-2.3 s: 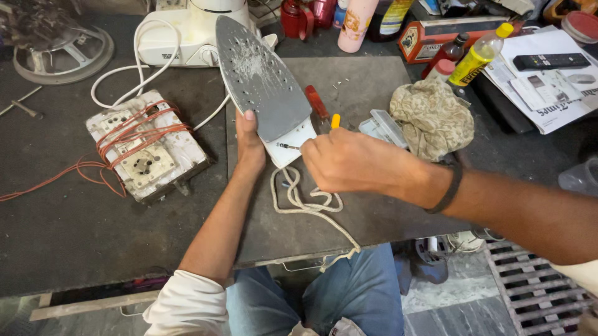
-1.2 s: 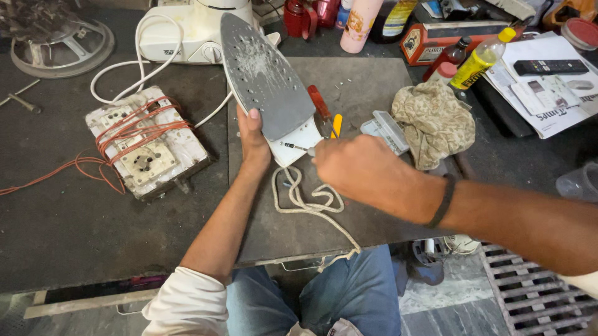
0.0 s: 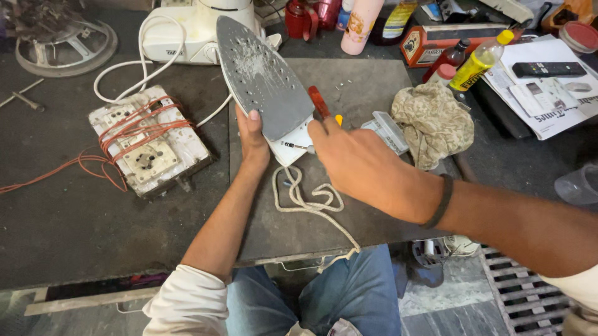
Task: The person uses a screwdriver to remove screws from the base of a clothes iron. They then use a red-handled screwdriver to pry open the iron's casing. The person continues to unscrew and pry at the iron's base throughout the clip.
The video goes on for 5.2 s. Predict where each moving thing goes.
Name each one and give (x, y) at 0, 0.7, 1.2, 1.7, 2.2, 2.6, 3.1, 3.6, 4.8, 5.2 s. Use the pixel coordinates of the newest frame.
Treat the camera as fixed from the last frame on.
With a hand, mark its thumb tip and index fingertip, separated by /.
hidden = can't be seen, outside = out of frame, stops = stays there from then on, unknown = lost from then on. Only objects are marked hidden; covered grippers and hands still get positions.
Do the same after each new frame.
left hand: (253, 114)/(249, 90) (252, 118)/(248, 90) (255, 117)/(253, 88) (265, 117)/(255, 96) (257, 118)/(254, 95) stops
right hand: (331, 153)/(325, 139) (309, 163)/(331, 163) (335, 166)/(342, 163) (319, 166)/(333, 152) (330, 165)/(335, 161) (332, 175)/(327, 160) (328, 171)/(333, 167) (329, 169)/(327, 153) (332, 167)/(330, 161) (328, 169)/(336, 168)

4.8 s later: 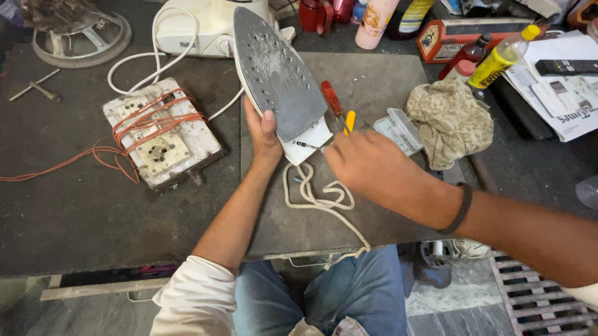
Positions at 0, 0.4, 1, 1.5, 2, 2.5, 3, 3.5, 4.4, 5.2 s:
green-handled screwdriver: (323, 149) (324, 154) (328, 149) (327, 147) (332, 151) (327, 149) (330, 152) (328, 151) (330, 147) (316, 117)
right hand: (345, 162)/(343, 157) (340, 164)/(349, 163) (350, 169)/(341, 144) (342, 157)/(346, 148) (336, 162)/(357, 159) (351, 159)/(342, 146) (332, 164)/(350, 160) (348, 161)/(347, 152) (344, 157)/(348, 148) (295, 141)/(323, 96)

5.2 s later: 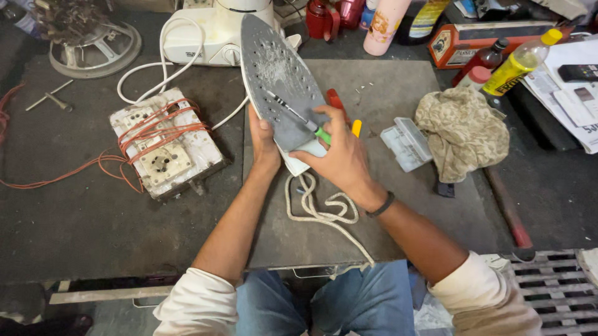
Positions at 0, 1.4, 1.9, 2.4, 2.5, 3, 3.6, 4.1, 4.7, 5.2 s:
clothes iron with grey soleplate: (283, 93) (288, 97) (289, 98) (287, 96) (286, 94) (264, 97) (265, 96) stops
green-handled screwdriver: (316, 131) (330, 134) (332, 134) (335, 135) (338, 129) (337, 131) (327, 150) (322, 159) stops
left hand: (261, 128)/(263, 93) (258, 126)/(272, 95) (258, 129)/(275, 97) (241, 121)/(273, 99) (254, 119)/(277, 102) (227, 112)/(254, 92) (227, 109)/(259, 92) (228, 108)/(261, 93) (232, 110)/(265, 94) (232, 111)/(269, 95)
right hand: (294, 155)/(322, 110) (306, 149)/(328, 95) (307, 149)/(327, 97) (316, 142)/(326, 100) (322, 137)/(326, 99) (332, 132)/(334, 123) (322, 152)/(325, 136) (317, 164)/(318, 155) (313, 168)/(311, 156) (314, 167)/(312, 158)

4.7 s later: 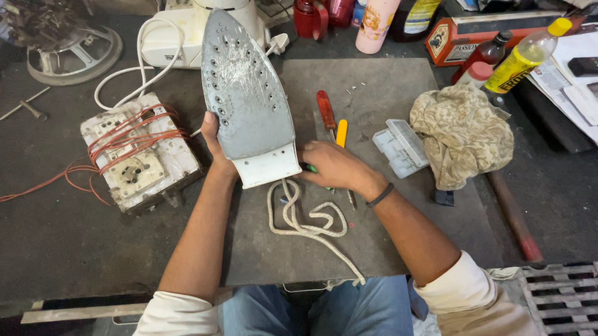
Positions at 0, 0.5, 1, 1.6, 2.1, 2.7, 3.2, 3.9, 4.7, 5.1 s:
clothes iron with grey soleplate: (249, 98) (249, 97) (247, 97) (257, 100) (260, 99) stops
left hand: (206, 116)/(247, 97) (206, 116)/(251, 99) (204, 117)/(248, 100) (215, 118)/(252, 102) (217, 116)/(258, 102) (215, 120)/(261, 107) (216, 118)/(258, 106) (219, 120)/(261, 109) (218, 121)/(255, 106) (221, 121)/(253, 105)
right hand: (301, 176)/(298, 163) (302, 174)/(300, 164) (305, 161)/(304, 149) (353, 106)/(344, 90) (351, 101)/(343, 94) (355, 97)/(353, 81) (339, 94)/(335, 88) (292, 157)/(293, 149) (294, 157)/(296, 148) (296, 156)/(298, 147)

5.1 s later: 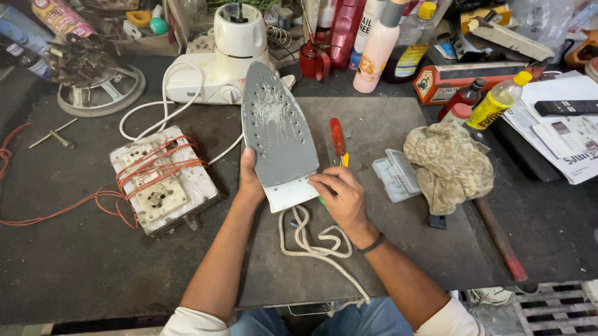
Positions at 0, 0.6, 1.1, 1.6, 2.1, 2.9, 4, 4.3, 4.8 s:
yellow-handled screwdriver: (346, 161) (346, 161) (346, 161) (346, 161) (346, 161) (346, 161) (346, 161) (346, 161) (341, 180)
right hand: (313, 183)/(315, 175) (311, 183)/(315, 176) (309, 184)/(312, 178) (309, 184)/(315, 178) (310, 181)/(320, 175) (310, 180)/(316, 166) (322, 168)/(323, 162) (330, 173)/(340, 154) (342, 167)/(345, 155)

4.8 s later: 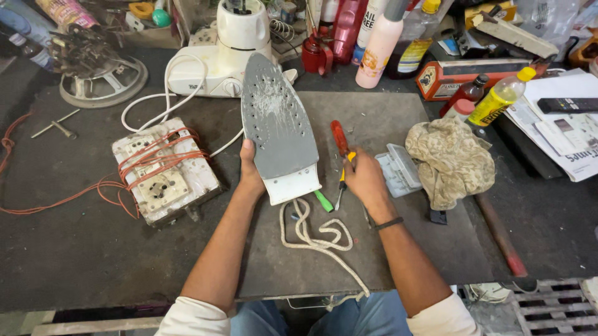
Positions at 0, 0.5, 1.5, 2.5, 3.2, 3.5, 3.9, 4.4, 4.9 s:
yellow-handled screwdriver: (346, 170) (344, 169) (347, 158) stops
right hand: (345, 161)/(348, 150) (349, 159)/(348, 147) (314, 198)/(320, 183) (323, 168)/(327, 160) (312, 171)/(317, 168) (312, 172)/(317, 167) (312, 172)/(316, 166) (314, 175)/(317, 168) (318, 180)/(316, 171)

